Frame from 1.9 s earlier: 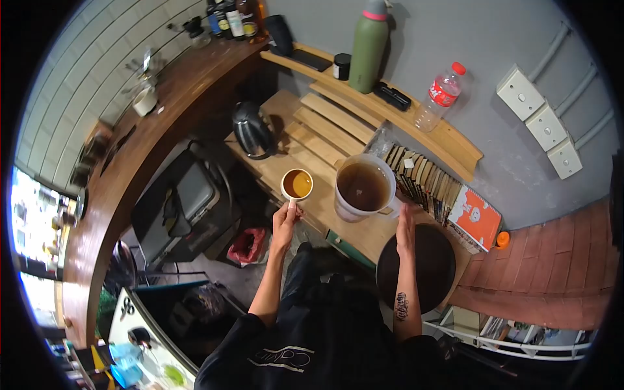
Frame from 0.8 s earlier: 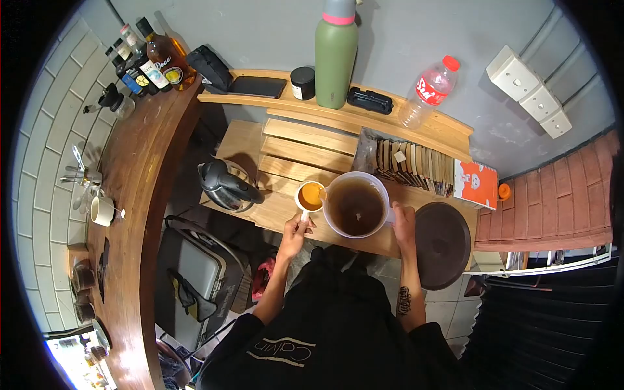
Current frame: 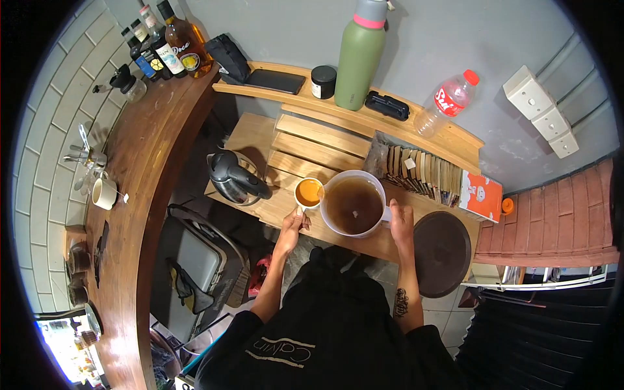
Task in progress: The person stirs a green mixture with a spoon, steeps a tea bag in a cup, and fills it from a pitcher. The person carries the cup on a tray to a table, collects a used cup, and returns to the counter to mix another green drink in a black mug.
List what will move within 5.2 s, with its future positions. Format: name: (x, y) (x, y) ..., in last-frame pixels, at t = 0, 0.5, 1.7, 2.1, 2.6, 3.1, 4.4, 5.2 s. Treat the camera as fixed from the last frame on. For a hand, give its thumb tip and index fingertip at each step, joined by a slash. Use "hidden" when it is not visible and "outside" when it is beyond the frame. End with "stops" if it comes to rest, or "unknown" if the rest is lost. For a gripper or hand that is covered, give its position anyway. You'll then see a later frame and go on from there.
white ceramic cup of tea: (309, 194) (308, 194) (304, 193) (305, 193) (306, 194) (310, 196) (326, 214) (321, 243)
translucent plastic pitcher: (353, 205) (351, 204) (348, 202) (348, 202) (348, 202) (355, 203) (383, 213) (380, 219)
left hand: (299, 209)/(305, 221) (297, 208)/(303, 221) (295, 208)/(304, 217) (295, 207)/(302, 220) (295, 208)/(302, 219) (298, 210)/(304, 223) (315, 233)/(320, 247) (313, 264)/(323, 274)
right hand: (393, 198)/(394, 220) (389, 198)/(391, 218) (384, 195)/(385, 212) (385, 194)/(386, 214) (385, 194)/(386, 214) (391, 196)/(396, 214) (418, 210)/(411, 225) (425, 203)/(425, 201)

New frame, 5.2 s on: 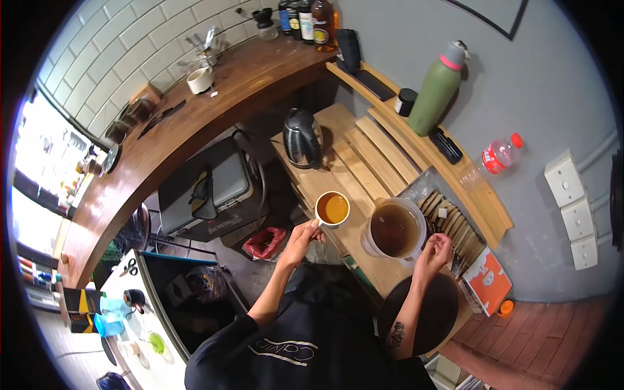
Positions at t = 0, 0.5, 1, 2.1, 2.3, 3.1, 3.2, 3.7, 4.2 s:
white ceramic cup of tea: (332, 210) (232, 186) (165, 142) (168, 120) stops
tea bag on a string: hidden hidden hidden (158, 84) (154, 103) (160, 116) stops
left hand: (315, 221)/(316, 236) (216, 198)/(226, 212) (155, 156)/(164, 166) (160, 131)/(167, 140) stops
right hand: (434, 237)/(435, 236) (301, 176)/(301, 172) (207, 84)/(213, 75) (157, 65)/(159, 67) (153, 78)/(155, 79) (158, 103)/(162, 104) stops

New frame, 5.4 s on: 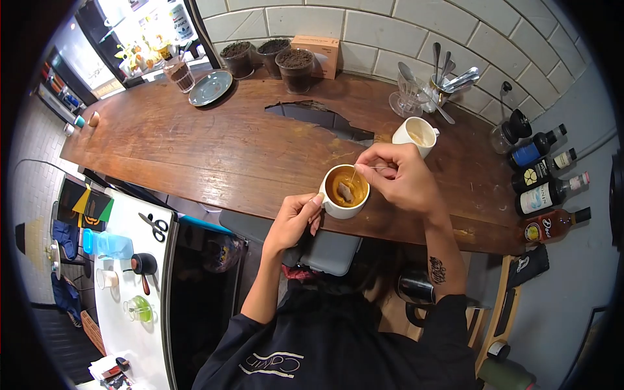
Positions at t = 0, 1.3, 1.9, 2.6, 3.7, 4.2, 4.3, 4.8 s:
right hand: (361, 170)/(363, 169) (365, 158)/(367, 159) (367, 157)/(367, 157) (355, 167)/(356, 166) (364, 160)/(363, 158) (367, 162)/(368, 161) (364, 166)/(366, 165) (372, 165)/(372, 163)

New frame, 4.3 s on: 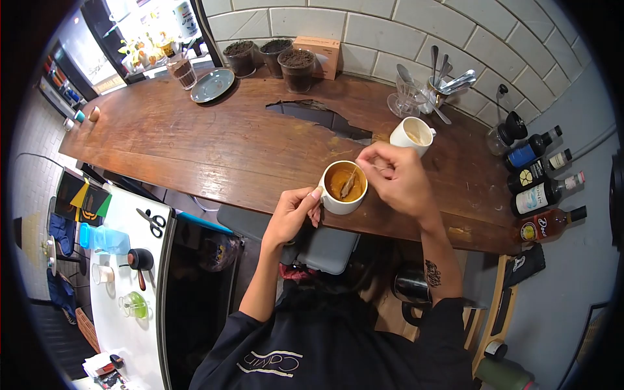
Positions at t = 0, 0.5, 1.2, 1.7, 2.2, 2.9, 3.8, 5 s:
white ceramic cup of tea: (343, 186) (343, 186) (343, 187) (343, 187) (343, 187) (343, 186) (333, 215) (157, 377)
tea bag on a string: (347, 185) (350, 186) (360, 181) (364, 176) (414, 146) (416, 137) hidden hidden
left hand: (318, 191)/(314, 214) (318, 190)/(314, 214) (318, 190)/(314, 214) (319, 190)/(315, 214) (319, 192)/(318, 211) (313, 188)/(314, 210) (301, 228)/(308, 246) outside/(172, 389)
right hand: (363, 160)/(364, 160) (371, 158)/(370, 157) (393, 152)/(394, 150) (405, 146)/(407, 145) (452, 100)/(451, 100) (445, 111)/(445, 113) (353, 248)/(338, 187) (174, 371)/(149, 350)

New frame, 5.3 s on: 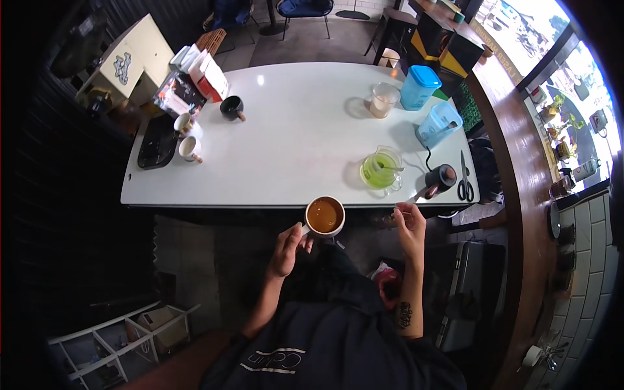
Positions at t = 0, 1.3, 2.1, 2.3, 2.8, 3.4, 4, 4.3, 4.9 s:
white ceramic cup of tea: (325, 216) (332, 179) outside outside outside outside outside stops
left hand: (297, 226)/(304, 243) (307, 172)/(307, 189) outside outside outside outside outside stops
right hand: (396, 211)/(397, 205) (359, 235)/(359, 239) outside outside outside outside outside stops

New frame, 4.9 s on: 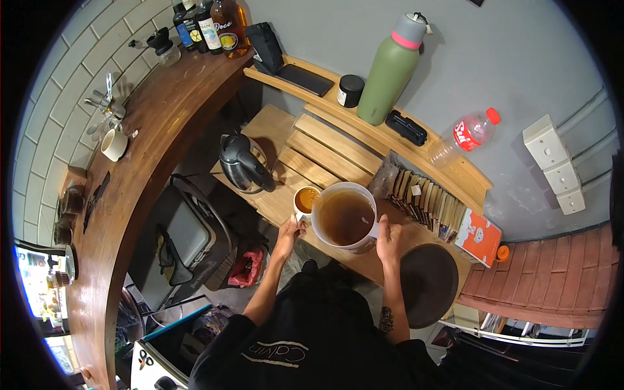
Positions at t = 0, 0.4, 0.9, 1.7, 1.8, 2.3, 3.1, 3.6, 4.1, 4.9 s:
white ceramic cup of tea: (307, 201) (307, 201) (306, 200) (313, 204) (316, 205) (326, 221) (415, 280) (439, 281) (435, 288) (425, 311)
translucent plastic pitcher: (344, 216) (345, 216) (344, 215) (357, 221) (364, 223) (378, 232) (373, 231) stops
round dark brown tray: (424, 286) (424, 286) (424, 286) (424, 286) (424, 286) (424, 286) (424, 286) (424, 286) (424, 287) (425, 315)
left hand: (292, 216)/(303, 223) (291, 215)/(303, 224) (291, 215)/(304, 223) (296, 220)/(308, 228) (298, 222)/(310, 229) (306, 238)/(315, 248) (395, 291)/(396, 301) (427, 284)/(422, 293) (426, 293)/(421, 297) (420, 285)/(423, 277)
right hand: (382, 215)/(381, 237) (382, 216)/(380, 237) (381, 214)/(380, 236) (397, 221)/(396, 240) (403, 224)/(399, 242) (416, 241)/(403, 252) (434, 288)/(431, 289) (436, 320)/(435, 322) (429, 319)/(422, 315) (422, 348)/(411, 346)

